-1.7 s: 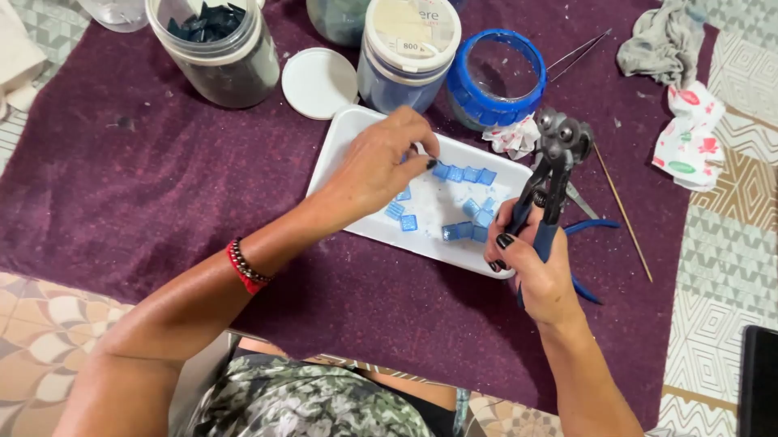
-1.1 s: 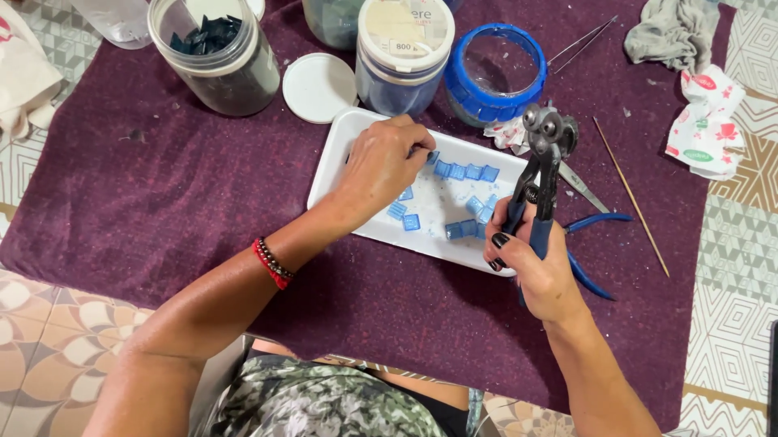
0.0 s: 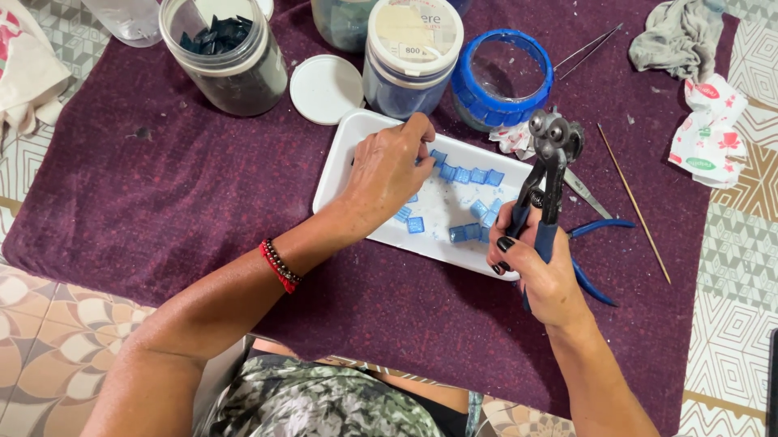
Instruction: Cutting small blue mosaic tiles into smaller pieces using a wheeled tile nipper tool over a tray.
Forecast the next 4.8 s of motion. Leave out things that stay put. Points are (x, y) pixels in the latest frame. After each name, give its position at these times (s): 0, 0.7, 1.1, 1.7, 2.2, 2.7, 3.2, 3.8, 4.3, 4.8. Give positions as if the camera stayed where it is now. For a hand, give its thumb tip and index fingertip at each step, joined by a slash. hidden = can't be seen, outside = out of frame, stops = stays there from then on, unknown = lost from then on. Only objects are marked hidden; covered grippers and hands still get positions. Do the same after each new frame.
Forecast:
wheeled tile nipper with blue handles: (542, 192) (539, 192) (532, 193) (507, 198) (482, 213) (475, 218) (471, 219) (471, 221) (474, 220) (500, 201)
small blue glass mosaic tile: (438, 158) (440, 160) (450, 153) (450, 150) (455, 161) (454, 163) (452, 165) (452, 167) (449, 167) (446, 156)
left hand: (424, 161)/(428, 139) (425, 160)/(434, 155) (443, 155)/(446, 145) (447, 151)/(446, 139) (450, 164)/(447, 161) (446, 161)/(450, 158) (442, 171)/(448, 167) (443, 171)/(448, 167) (440, 171)/(447, 167) (446, 162)/(460, 129)
right hand: (504, 239)/(501, 224) (501, 240)/(498, 225) (496, 240)/(493, 223) (480, 251)/(473, 236) (466, 267)/(457, 259) (457, 276)/(449, 264) (457, 280)/(442, 265) (455, 284)/(442, 266) (457, 279)/(455, 267) (484, 253)/(468, 242)

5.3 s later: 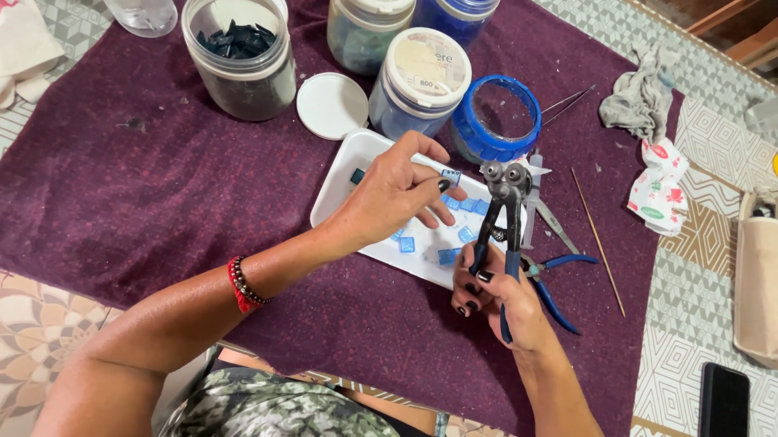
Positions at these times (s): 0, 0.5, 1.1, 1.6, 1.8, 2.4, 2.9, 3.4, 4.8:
wheeled tile nipper with blue handles: (501, 231) (504, 230) (478, 242) (472, 247) (472, 247) (471, 249) (489, 238) (509, 229) (508, 225)
small blue glass mosaic tile: (450, 177) (448, 182) (456, 189) (452, 195) (452, 195) (450, 196) (452, 184) (445, 178) (430, 185)
left hand: (444, 185)/(447, 161) (443, 185)/(450, 173) (451, 192)/(454, 180) (448, 198)/(452, 186) (447, 197)/(452, 186) (447, 199)/(450, 187) (448, 188)/(451, 177) (434, 178)/(446, 171) (405, 212)/(419, 214)
right hand: (477, 278)/(463, 264) (480, 277)/(469, 261) (466, 299)/(447, 282) (463, 313)/(437, 288) (462, 317)/(440, 295) (465, 322)/(441, 301) (474, 299)/(452, 274) (481, 287)/(467, 258) (479, 281)/(471, 249)

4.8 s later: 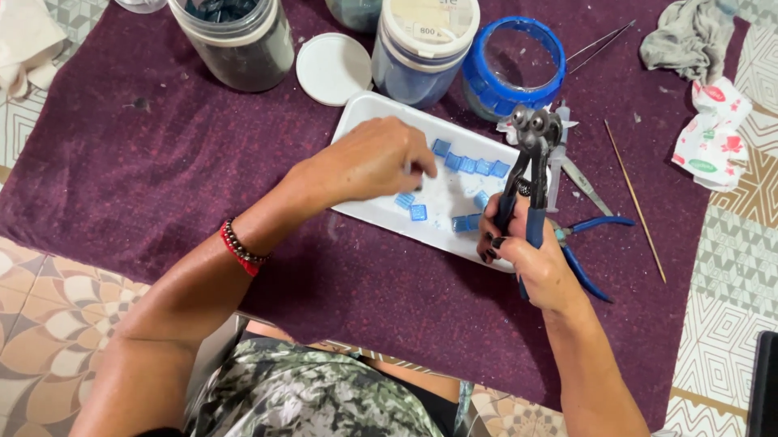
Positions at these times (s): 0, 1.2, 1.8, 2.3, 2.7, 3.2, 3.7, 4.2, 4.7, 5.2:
wheeled tile nipper with blue handles: (526, 185) (510, 188) (493, 203) (485, 206) (484, 209) (484, 209) (480, 210) stops
left hand: (414, 177)/(429, 179) (434, 135)/(456, 126) (446, 147)/(461, 134) (441, 148)/(460, 139) stops
right hand: (495, 247)/(487, 213) (504, 249)/(483, 230) (485, 253)/(470, 251) (487, 264)/(464, 253) (483, 267)/(464, 254) (470, 251)/(470, 266) (473, 266)/(453, 252) (469, 253)/(466, 267) (476, 272)/(456, 257) (460, 254)/(459, 267)

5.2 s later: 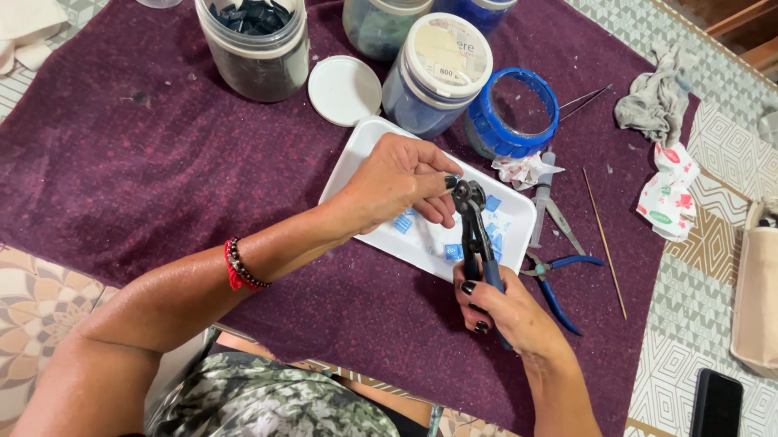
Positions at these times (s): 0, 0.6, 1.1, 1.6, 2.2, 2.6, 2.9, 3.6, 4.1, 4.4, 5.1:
left hand: (451, 187)/(464, 179) (457, 185)/(464, 170) (462, 189)/(460, 178) (449, 192)/(450, 178) (448, 192)/(449, 178) (447, 196)/(449, 177) (447, 195)/(449, 176) (447, 193)/(448, 178) (446, 192)/(448, 178) (448, 191)/(449, 175) (447, 195)/(450, 183)
right hand: (459, 283)/(456, 296) (475, 291)/(453, 276) (468, 301)/(447, 280) (468, 311)/(451, 288) (466, 308)/(450, 291) (467, 310)/(454, 292) (467, 312)/(452, 290) (462, 305)/(453, 291) (460, 304)/(452, 290) (458, 301)/(450, 288) (461, 308)/(453, 291)

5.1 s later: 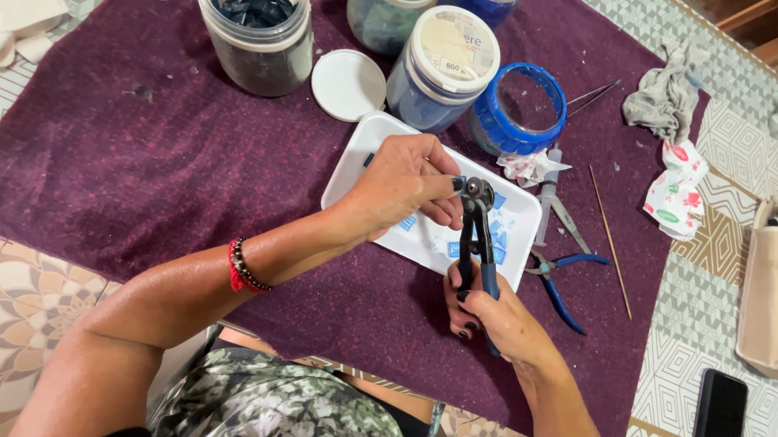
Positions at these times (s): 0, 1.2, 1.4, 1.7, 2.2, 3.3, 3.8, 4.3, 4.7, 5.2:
wheeled tile nipper with blue handles: (477, 242) (492, 240) (499, 234) (488, 240) (476, 244) (475, 244) (475, 243) (478, 243) (475, 244) (480, 239)
left hand: (452, 192)/(455, 180) (457, 197)/(462, 173) (468, 179)/(473, 169) (464, 182)/(465, 174) (464, 191)/(457, 186) (458, 189)/(458, 184) (461, 192)/(458, 187) (455, 191)/(460, 186) (456, 193)/(462, 187) (459, 192)/(465, 182)
right hand: (465, 306)/(456, 289) (473, 297)/(461, 280) (480, 287)/(461, 272) (474, 297)/(454, 277) (460, 305)/(446, 287) (466, 308)/(443, 284) (461, 305)/(448, 287) (464, 301)/(444, 284) (456, 298)/(444, 287) (459, 288)/(458, 287)

